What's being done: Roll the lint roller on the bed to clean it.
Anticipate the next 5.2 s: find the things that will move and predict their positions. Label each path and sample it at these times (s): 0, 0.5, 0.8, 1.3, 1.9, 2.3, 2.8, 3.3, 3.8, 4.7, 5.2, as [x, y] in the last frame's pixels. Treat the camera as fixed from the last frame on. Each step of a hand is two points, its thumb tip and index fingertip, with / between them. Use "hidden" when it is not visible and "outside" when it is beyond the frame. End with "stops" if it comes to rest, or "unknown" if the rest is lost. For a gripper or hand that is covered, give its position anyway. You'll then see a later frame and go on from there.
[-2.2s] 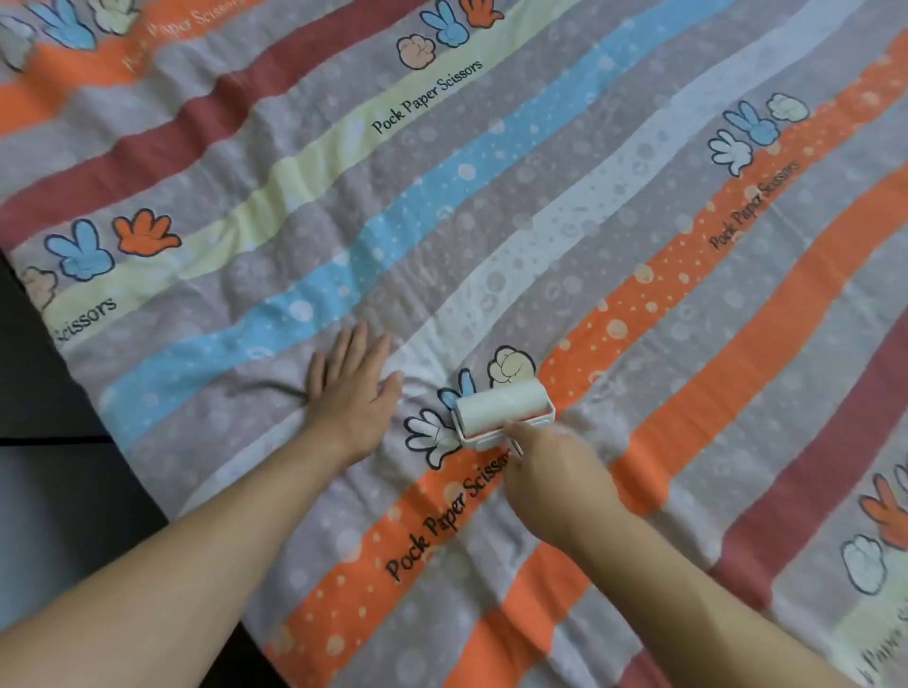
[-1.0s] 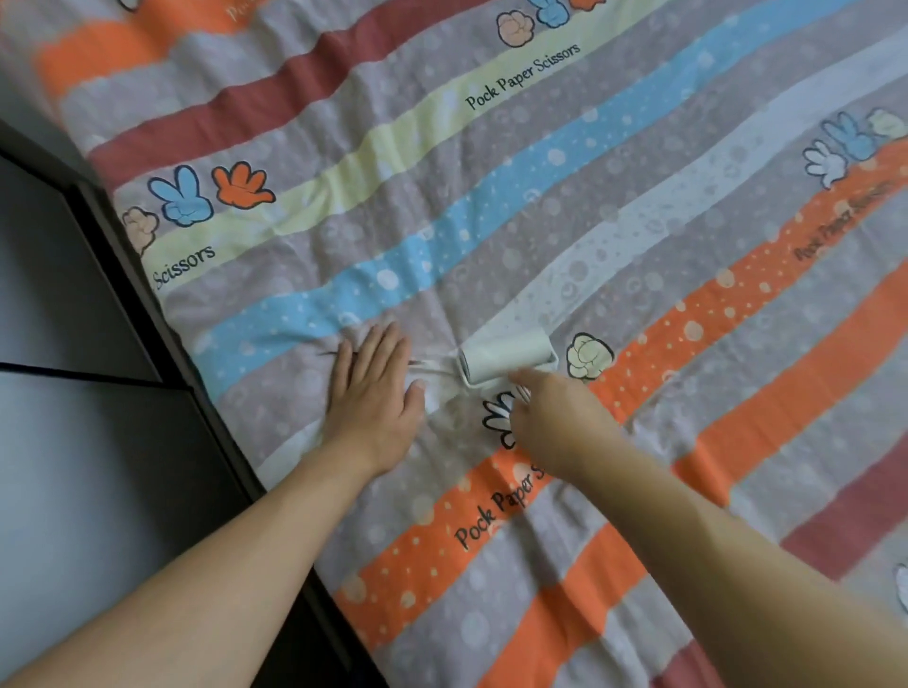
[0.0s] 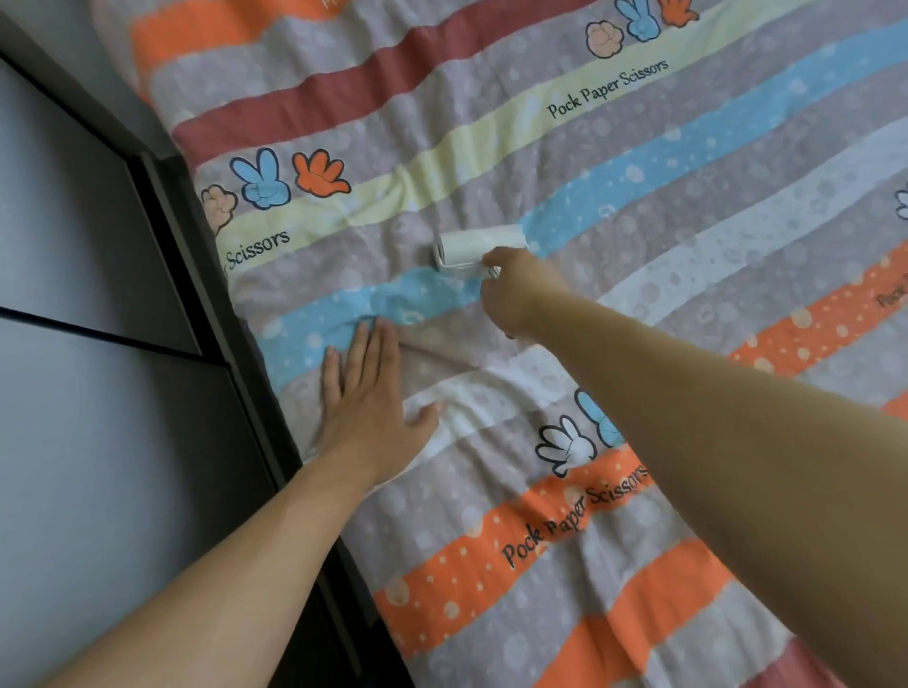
white lint roller: [482, 248] [535, 456] [557, 457] [390, 276] [482, 495] [391, 360] [371, 420] [482, 577] [729, 342] [854, 666] [825, 473]
left hand: [435, 397]/[382, 318] [419, 387]/[388, 328] [381, 378]/[369, 338] [327, 363]/[315, 323] [319, 376]/[310, 334] [286, 389]/[280, 360] [279, 381]/[288, 369] [412, 422]/[364, 379] [607, 411]/[590, 362] [648, 540]/[621, 470] [654, 552]/[616, 470]
right hand: [493, 278]/[482, 253] [557, 506]/[533, 466] [589, 501]/[557, 462] [405, 311]/[394, 281] [503, 539]/[484, 496] [416, 404]/[397, 364] [396, 468]/[374, 428] [522, 620]/[486, 574] [734, 373]/[721, 349] outside/[841, 664] [835, 515]/[806, 482]

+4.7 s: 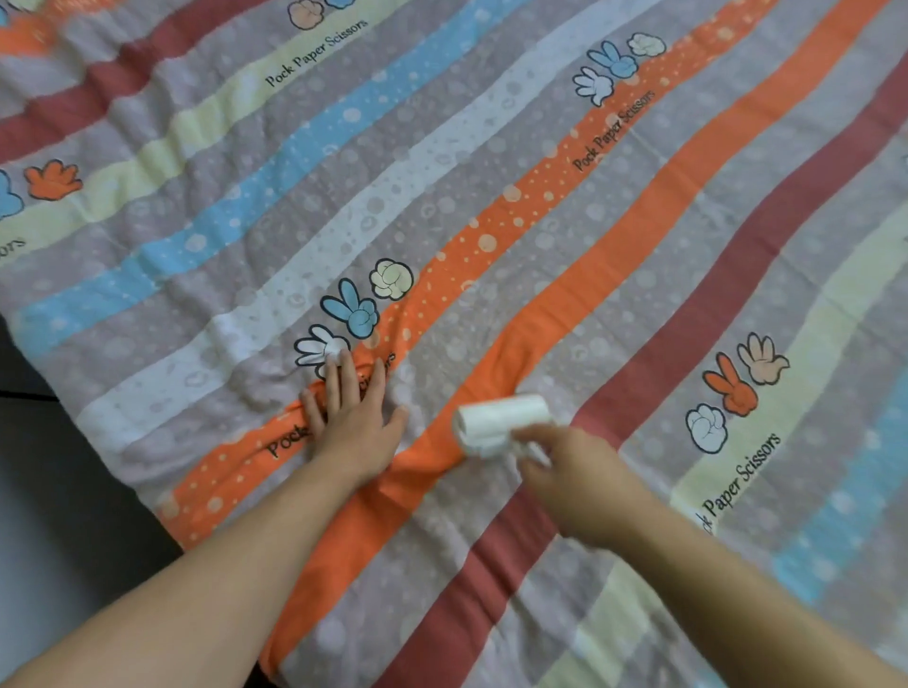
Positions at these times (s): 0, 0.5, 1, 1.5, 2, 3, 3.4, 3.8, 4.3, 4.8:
white lint roller: [504, 423] [518, 301] [556, 479] [507, 346] [473, 377] [379, 338] [445, 498] [471, 560] [308, 366] [407, 558]
left hand: [404, 402]/[375, 354] [415, 412]/[374, 356] [430, 467]/[393, 404] [412, 436]/[384, 387] [392, 445]/[371, 392] [334, 493]/[308, 435] [330, 512]/[315, 450] [310, 521]/[299, 466] [264, 504]/[234, 454] [255, 537]/[224, 491]
right hand: [523, 449]/[505, 428] [528, 330]/[517, 315] [571, 520]/[553, 497] [514, 382]/[504, 353] [483, 416]/[471, 391] [395, 378]/[386, 365] [461, 543]/[446, 512] [497, 594]/[476, 563] [324, 405]/[314, 377] [430, 606]/[410, 574]

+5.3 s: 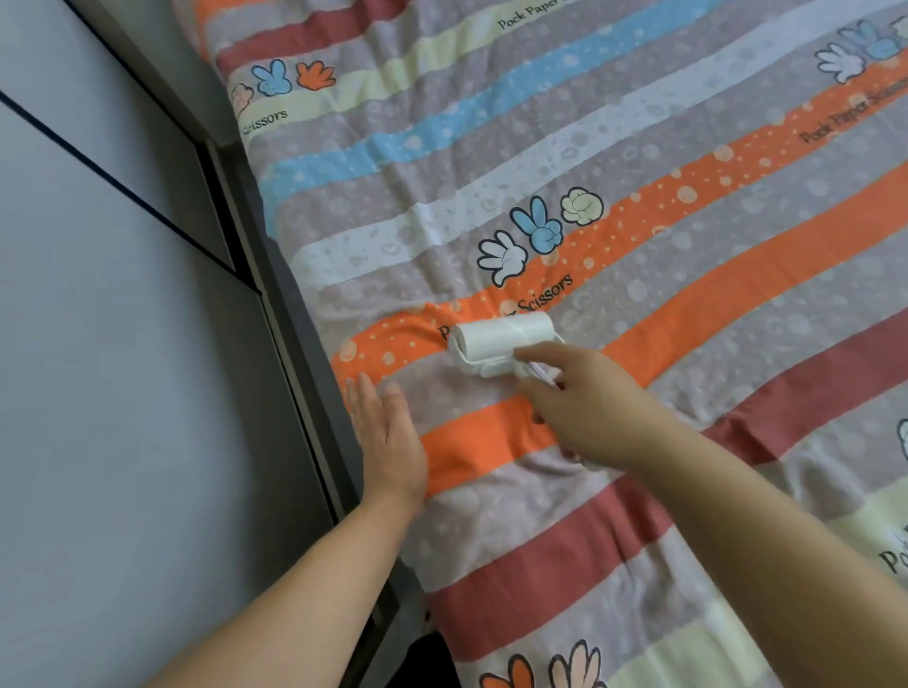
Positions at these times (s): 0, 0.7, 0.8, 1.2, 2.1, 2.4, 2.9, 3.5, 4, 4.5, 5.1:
white lint roller: [505, 342] [511, 458] [524, 481] [410, 311] [530, 579] [747, 448] [770, 451] [825, 483] [727, 451] [780, 673] [649, 418]
left hand: [389, 386]/[359, 370] [398, 400]/[369, 373] [397, 401]/[370, 374] [337, 378]/[353, 372] [417, 421]/[376, 400] [564, 432]/[529, 383] [654, 486]/[629, 418] [634, 519]/[634, 428] [633, 561]/[617, 479] [606, 577]/[579, 495] [563, 582]/[546, 499]
right hand: [511, 373]/[499, 355] [533, 502]/[510, 461] [551, 523]/[522, 479] [424, 344]/[413, 315] [563, 627]/[531, 576] [750, 493]/[730, 447] [776, 495]/[758, 464] [842, 538]/[814, 494] [730, 497]/[713, 487] outside [659, 464]/[640, 436]

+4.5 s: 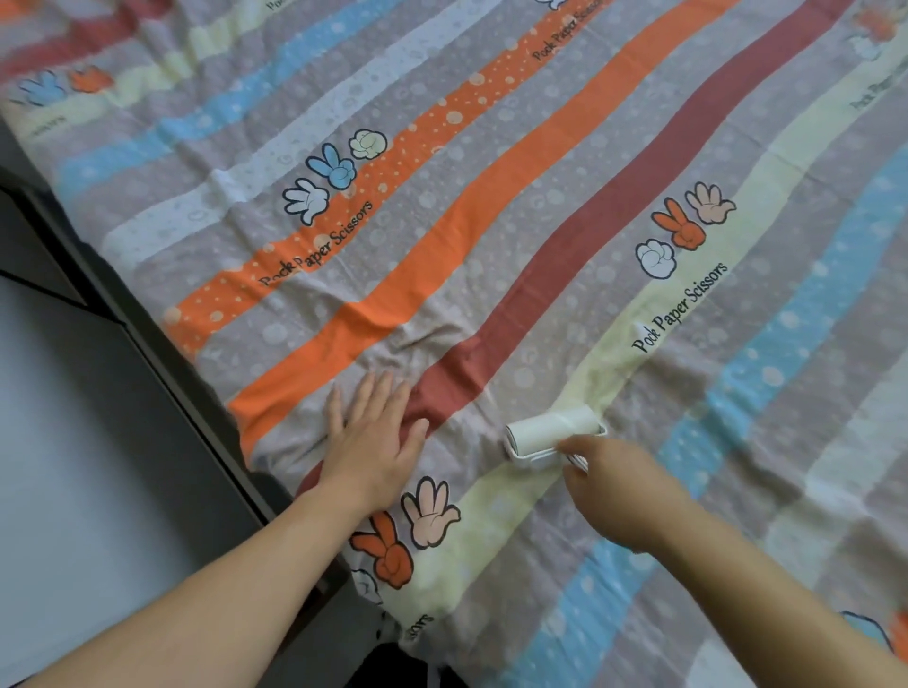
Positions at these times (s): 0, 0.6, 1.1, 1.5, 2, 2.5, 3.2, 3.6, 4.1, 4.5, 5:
white lint roller: [555, 433] [437, 287] [489, 437] [461, 359] [418, 352] [475, 496] [388, 419] [441, 561] [328, 406] [368, 462] [400, 550]
left hand: [422, 414]/[402, 368] [389, 430]/[379, 382] [387, 434]/[379, 384] [379, 454]/[371, 402] [367, 452]/[355, 402] [372, 482]/[354, 425] [325, 499]/[297, 467] [324, 502]/[289, 475] [332, 515]/[322, 503] [325, 503]/[335, 517] [291, 518]/[315, 545]
right hand: [570, 457]/[554, 450] [450, 319]/[441, 308] [502, 473]/[491, 440] [476, 384]/[465, 364] [428, 382]/[421, 371] [493, 536]/[476, 508] [403, 455]/[393, 436] [456, 621]/[442, 562] [346, 436]/[338, 405] [392, 497]/[375, 461] [426, 590]/[407, 551]

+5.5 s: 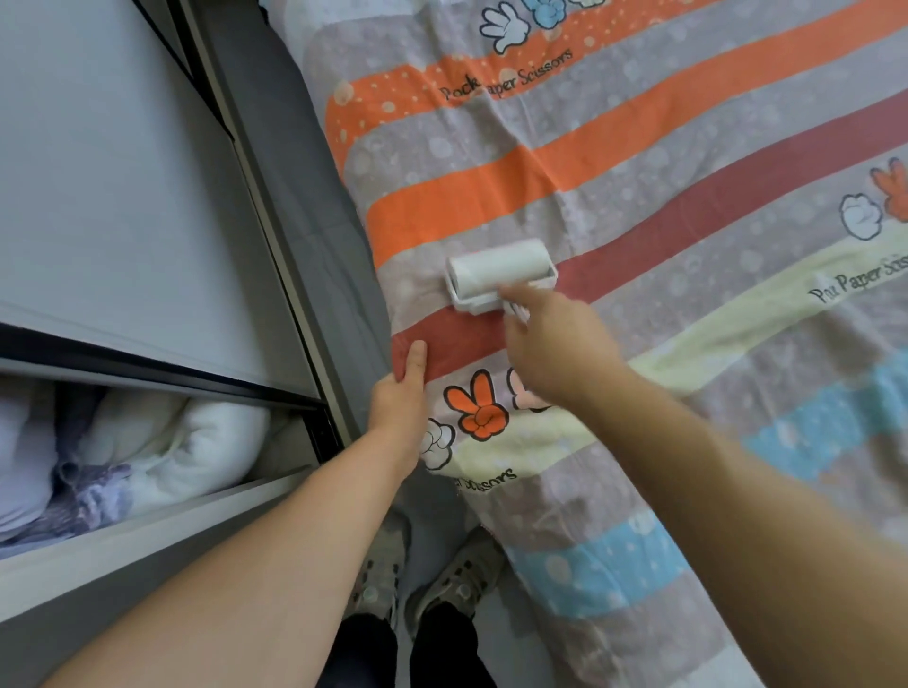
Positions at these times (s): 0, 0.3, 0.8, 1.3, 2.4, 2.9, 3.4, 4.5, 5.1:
white lint roller: [499, 271] [532, 390] [482, 306] [486, 385] [779, 344] [728, 523] [903, 373] [811, 407] [723, 574]
left hand: [416, 337]/[434, 376] [432, 345]/[443, 393] [363, 363]/[400, 388] [351, 339]/[366, 345] [626, 395]/[616, 413] [645, 416]/[626, 395] [638, 469]/[632, 399] [647, 506]/[606, 380] [610, 495]/[589, 393]
right hand: [517, 310]/[499, 281] [541, 441]/[532, 393] [497, 355]/[480, 308] [504, 449]/[490, 407] [760, 380]/[745, 356] [728, 574]/[715, 521] [882, 411]/[858, 390] [806, 453]/[794, 413] [730, 638]/[712, 575]

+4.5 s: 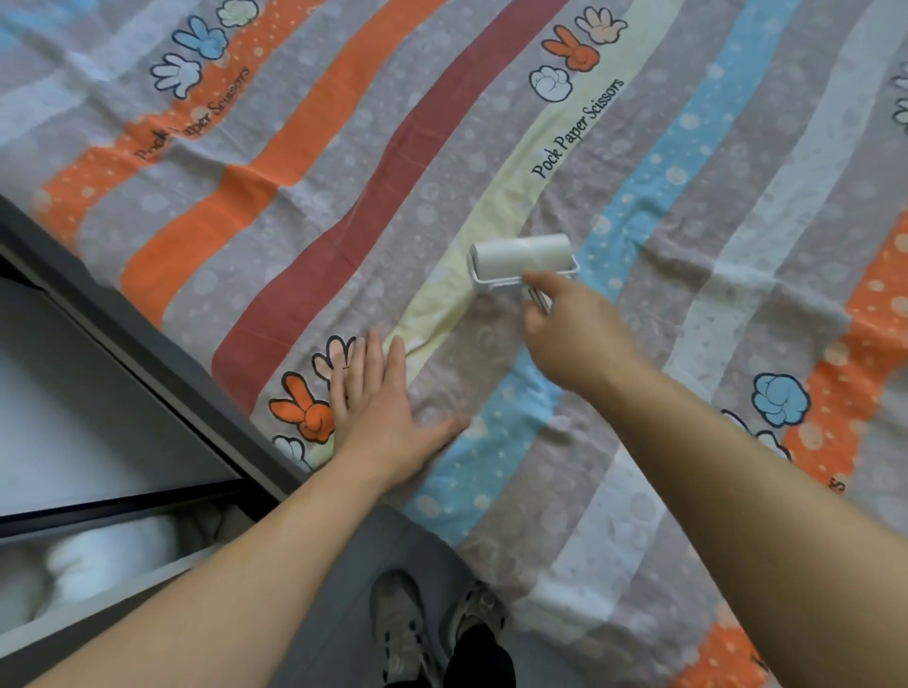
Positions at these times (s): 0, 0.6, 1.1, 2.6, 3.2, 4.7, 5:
white lint roller: [522, 258] [536, 430] [482, 361] [443, 530] [686, 441] [747, 240] [753, 340]
left hand: [469, 410]/[391, 325] [438, 418]/[382, 344] [397, 405]/[380, 363] [358, 409]/[375, 404] [512, 419]/[496, 381] [611, 376]/[598, 319] [622, 361]/[602, 312]
right hand: [533, 296]/[523, 269] [554, 479]/[534, 436] [500, 399]/[483, 366] [472, 587]/[451, 537] [703, 494]/[680, 444] [752, 273]/[733, 256] [771, 385]/[746, 372]

